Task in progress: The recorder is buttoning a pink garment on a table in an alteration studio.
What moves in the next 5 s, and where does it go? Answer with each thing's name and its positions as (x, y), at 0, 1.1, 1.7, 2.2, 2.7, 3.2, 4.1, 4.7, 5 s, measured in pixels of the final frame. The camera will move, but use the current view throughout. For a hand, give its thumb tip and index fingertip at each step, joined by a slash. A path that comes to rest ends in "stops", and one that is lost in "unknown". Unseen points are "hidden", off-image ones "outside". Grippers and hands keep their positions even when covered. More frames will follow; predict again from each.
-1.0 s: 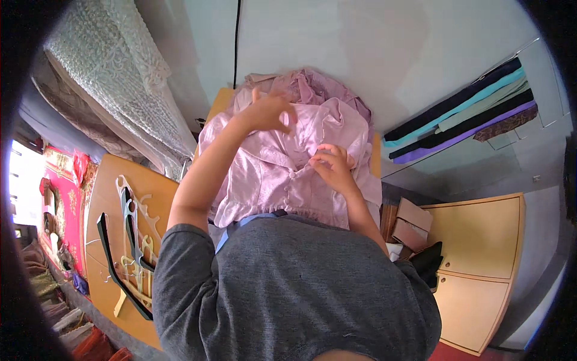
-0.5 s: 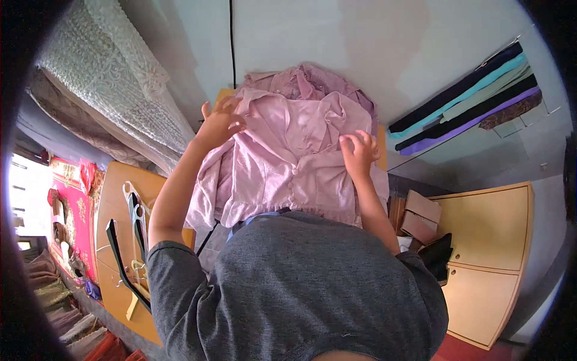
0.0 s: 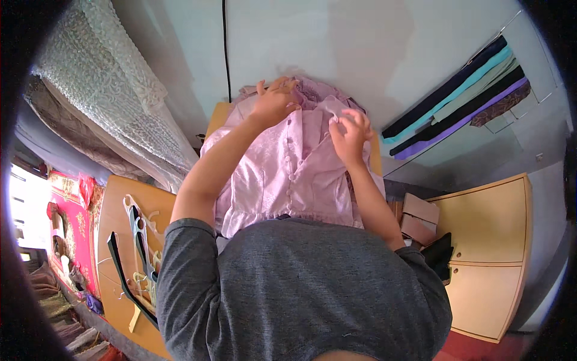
left hand: (295, 110)/(295, 106) (289, 167)/(287, 161) (290, 167)/(287, 159) (291, 168)/(290, 163) (290, 167)/(288, 162) (287, 166)/(286, 161) (285, 172)/(289, 165) (289, 171)/(289, 165) (286, 168)/(284, 163)
right hand: (329, 122)/(333, 121) (296, 162)/(296, 157) (298, 165)/(299, 158) (298, 167)/(299, 160) (297, 163)/(298, 159) (295, 166)/(297, 161) (294, 168)/(293, 164) (294, 166)/(295, 162) (296, 166)/(299, 163)

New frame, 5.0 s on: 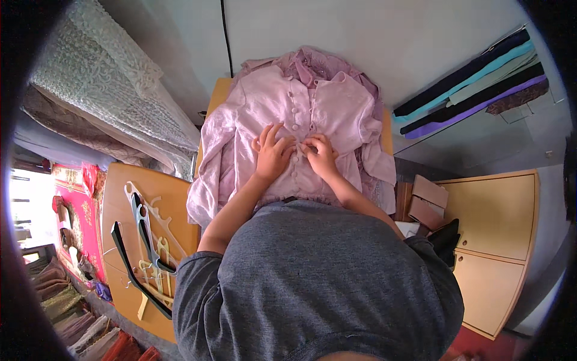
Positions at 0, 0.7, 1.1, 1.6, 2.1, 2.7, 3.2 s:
left hand: (292, 148)/(290, 143) (292, 147)/(290, 144) (292, 149)/(290, 143) (289, 148)/(288, 143) (293, 138)/(288, 134) (296, 137)/(294, 130) (296, 137)/(296, 132)
right hand: (303, 146)/(306, 142) (303, 150)/(306, 145) (300, 146)/(301, 142) (315, 139)/(315, 132) (310, 142)/(311, 138) (304, 131)/(304, 126) (305, 134)/(306, 128)

